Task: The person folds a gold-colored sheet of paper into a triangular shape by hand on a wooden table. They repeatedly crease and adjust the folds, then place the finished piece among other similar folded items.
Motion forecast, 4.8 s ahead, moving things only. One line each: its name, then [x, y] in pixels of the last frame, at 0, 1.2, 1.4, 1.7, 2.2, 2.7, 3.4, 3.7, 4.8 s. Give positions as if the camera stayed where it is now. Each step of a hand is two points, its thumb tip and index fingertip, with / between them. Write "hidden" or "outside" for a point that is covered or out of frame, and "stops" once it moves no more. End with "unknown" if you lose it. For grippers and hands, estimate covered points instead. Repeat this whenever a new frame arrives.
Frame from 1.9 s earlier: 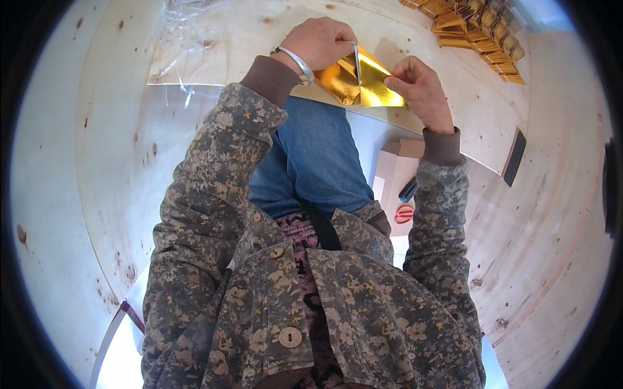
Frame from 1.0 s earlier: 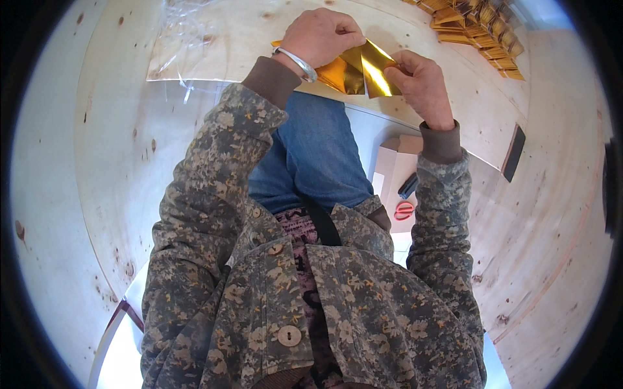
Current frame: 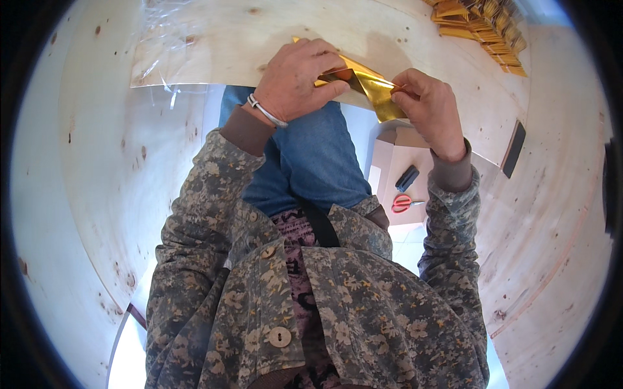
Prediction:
gold foil paper sheet: [360, 80] [360, 85] [359, 82] [358, 81] [349, 70] stops
left hand: [340, 85]/[342, 65] [340, 66]/[336, 60] [340, 67]/[339, 54] [338, 65]/[337, 46] [331, 58]/[320, 48] [334, 60]/[339, 49] [339, 77]/[343, 52] [335, 79]/[348, 59] [334, 82]/[351, 62]
right hand: [397, 93]/[397, 84] [390, 95]/[391, 85] [389, 96]/[393, 85] [388, 96]/[392, 84] [391, 73]/[391, 63] [390, 72]/[388, 62] [389, 81]/[386, 65] [383, 80]/[384, 66] [387, 81]/[380, 69]

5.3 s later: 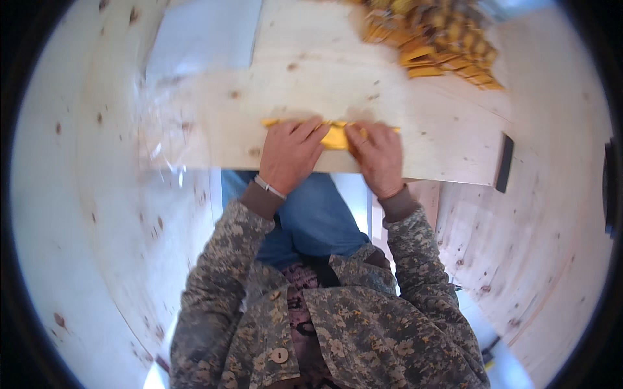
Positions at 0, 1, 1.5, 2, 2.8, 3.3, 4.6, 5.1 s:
gold foil paper sheet: [334, 134] [289, 117] [322, 122] [323, 119] [321, 119] [322, 118] [322, 133] [317, 135]
left hand: [319, 145]/[326, 126] outside unknown
right hand: [357, 147]/[351, 128] [351, 135]/[341, 121] [349, 131]/[340, 119] [353, 129]/[342, 117] [349, 127]/[340, 116] [346, 125]/[340, 114] [348, 137]/[340, 127] [345, 142]/[340, 126]

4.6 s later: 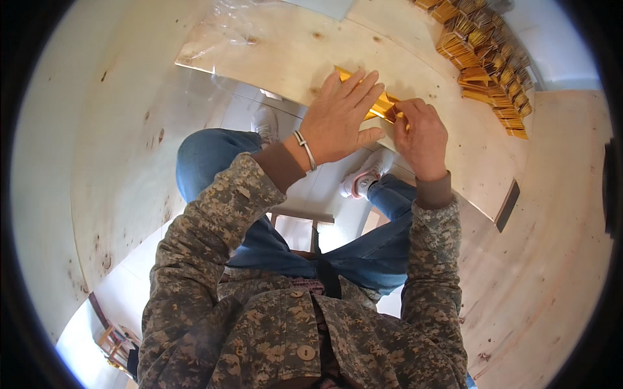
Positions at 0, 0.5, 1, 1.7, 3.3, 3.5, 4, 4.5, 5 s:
left hand: [378, 134]/[380, 86] [359, 142]/[356, 84] [363, 143]/[359, 92] [352, 114]/[352, 94] [385, 143]/[382, 106] [384, 143]/[380, 107] unknown
right hand: [401, 119]/[398, 108] [397, 123]/[399, 107] [391, 124]/[400, 109] [390, 124]/[400, 109] [388, 132]/[395, 110] [391, 132]/[397, 112] [391, 134]/[397, 112] stops

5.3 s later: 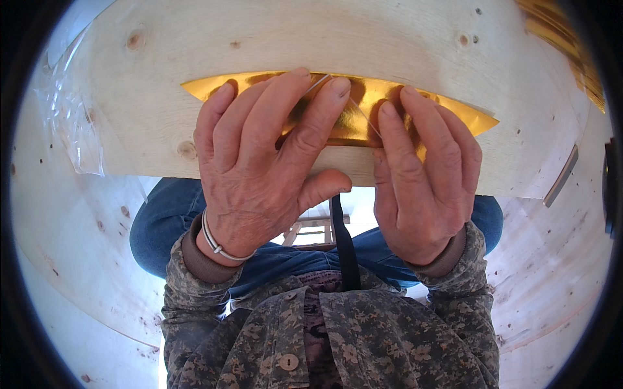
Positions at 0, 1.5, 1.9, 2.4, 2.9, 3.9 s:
gold foil paper sheet: [352, 109] [351, 109] [353, 108] [352, 100] [352, 76] [379, 57]
left hand: [357, 190]/[331, 93] [359, 189]/[331, 93] [358, 187]/[332, 93] [362, 162]/[342, 75] [358, 134]/[346, 60] [413, 133]/[371, 27]
right hand: [386, 144]/[384, 108] [384, 144]/[383, 109] [383, 142]/[383, 107] [361, 137]/[378, 80] [372, 107]/[367, 50] [369, 82]/[368, 37]

